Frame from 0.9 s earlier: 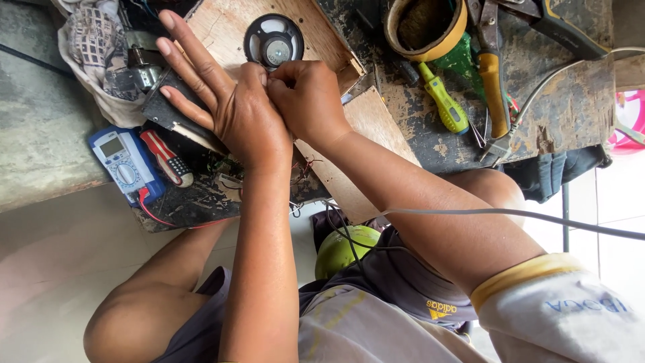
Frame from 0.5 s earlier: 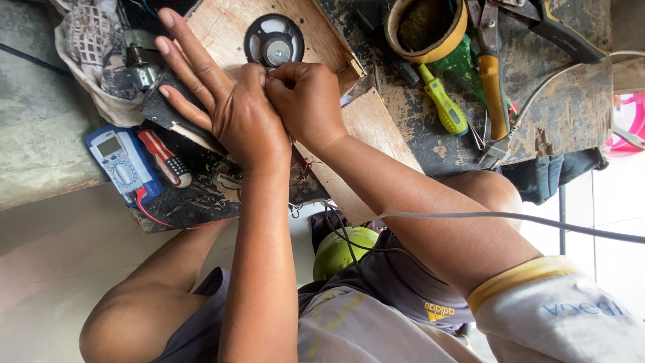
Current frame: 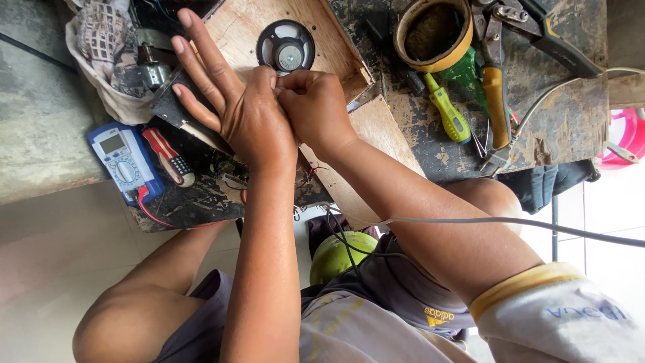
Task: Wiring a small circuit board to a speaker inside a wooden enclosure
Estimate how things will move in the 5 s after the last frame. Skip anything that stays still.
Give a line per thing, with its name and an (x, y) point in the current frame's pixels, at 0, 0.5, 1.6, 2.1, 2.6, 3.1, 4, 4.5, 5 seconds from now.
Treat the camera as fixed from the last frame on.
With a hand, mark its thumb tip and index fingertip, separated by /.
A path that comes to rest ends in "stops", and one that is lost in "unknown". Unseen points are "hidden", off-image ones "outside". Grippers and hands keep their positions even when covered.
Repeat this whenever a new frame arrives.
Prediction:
left hand: (263, 67)/(279, 75) (268, 68)/(276, 75) (263, 78)/(239, 29) (283, 76)/(286, 81) (277, 80)/(280, 88) (256, 70)/(271, 78) (275, 79)/(277, 86) (269, 77)/(276, 80) (260, 70)/(271, 82)
right hand: (280, 93)/(275, 96) (277, 84)/(273, 95) (284, 88)/(278, 94) (289, 88)/(281, 91) (302, 95)/(294, 86) (305, 100)/(297, 91) (302, 104)/(297, 98) (301, 106)/(295, 100) (300, 107)/(295, 104)

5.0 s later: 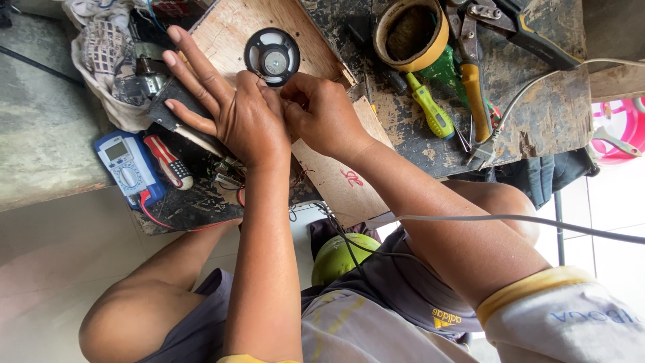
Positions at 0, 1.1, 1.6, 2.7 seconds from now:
thin white speaker wire: hidden (263, 111) (263, 111) (258, 87)
small green circuit board: hidden (219, 169) (210, 173) (219, 155)
left hand: (251, 75)/(263, 86) (202, 190)/(182, 165) (223, 181)/(200, 168) (227, 160)/(217, 153)
right hand: (290, 107)/(284, 104) (321, 127)/(307, 122) (337, 174)/(325, 168) (246, 120)/(232, 116)

